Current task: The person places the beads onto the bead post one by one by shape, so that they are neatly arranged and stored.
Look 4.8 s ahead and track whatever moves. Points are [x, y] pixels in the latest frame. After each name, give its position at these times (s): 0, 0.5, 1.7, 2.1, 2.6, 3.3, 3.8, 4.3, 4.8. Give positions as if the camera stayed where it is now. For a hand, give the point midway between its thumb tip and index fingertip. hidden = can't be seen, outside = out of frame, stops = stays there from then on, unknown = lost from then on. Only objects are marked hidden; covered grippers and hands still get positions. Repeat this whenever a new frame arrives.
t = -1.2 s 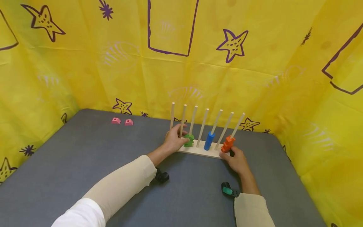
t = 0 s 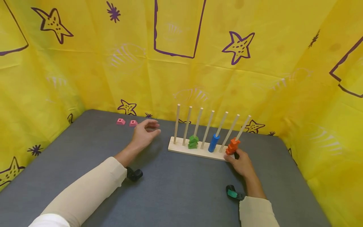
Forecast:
pink bead: [133, 124] hidden [134, 124] [135, 125] [139, 119] [156, 107] [173, 98] [180, 103] [179, 113]
left hand: [157, 127] [135, 119] [130, 123] [131, 124] [137, 119] [154, 106] [170, 97] [177, 102] [177, 111]

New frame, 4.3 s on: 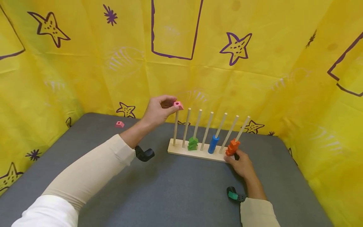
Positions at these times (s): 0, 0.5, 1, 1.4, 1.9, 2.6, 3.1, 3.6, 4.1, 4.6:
pink bead: [178, 105] [177, 115] [177, 123] [176, 129] [175, 135] [175, 142] stops
left hand: [176, 103] [175, 113] [174, 122] [173, 129] [173, 135] [172, 142] [172, 144] [168, 143] [155, 135] [137, 124]

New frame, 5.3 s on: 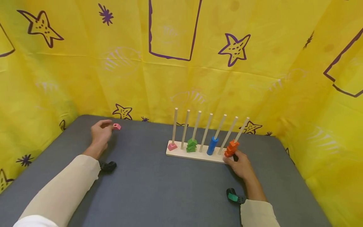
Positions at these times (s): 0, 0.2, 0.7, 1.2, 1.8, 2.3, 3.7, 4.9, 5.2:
pink bead: [117, 127] [117, 127] [118, 129] [122, 121] [151, 107] [171, 103] [178, 114] [175, 132] [175, 138]
left hand: [108, 124] [108, 125] [114, 127] [118, 118] [149, 105] [167, 102] [176, 113] [174, 132] [173, 136]

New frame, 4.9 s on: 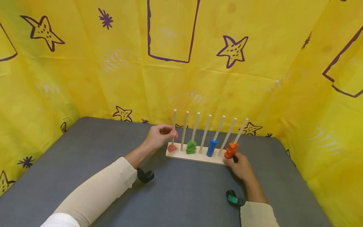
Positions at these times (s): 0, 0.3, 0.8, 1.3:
pink bead: [174, 134] [173, 139] [173, 144] [173, 144]
left hand: [174, 133] [172, 138] [172, 143] [172, 143]

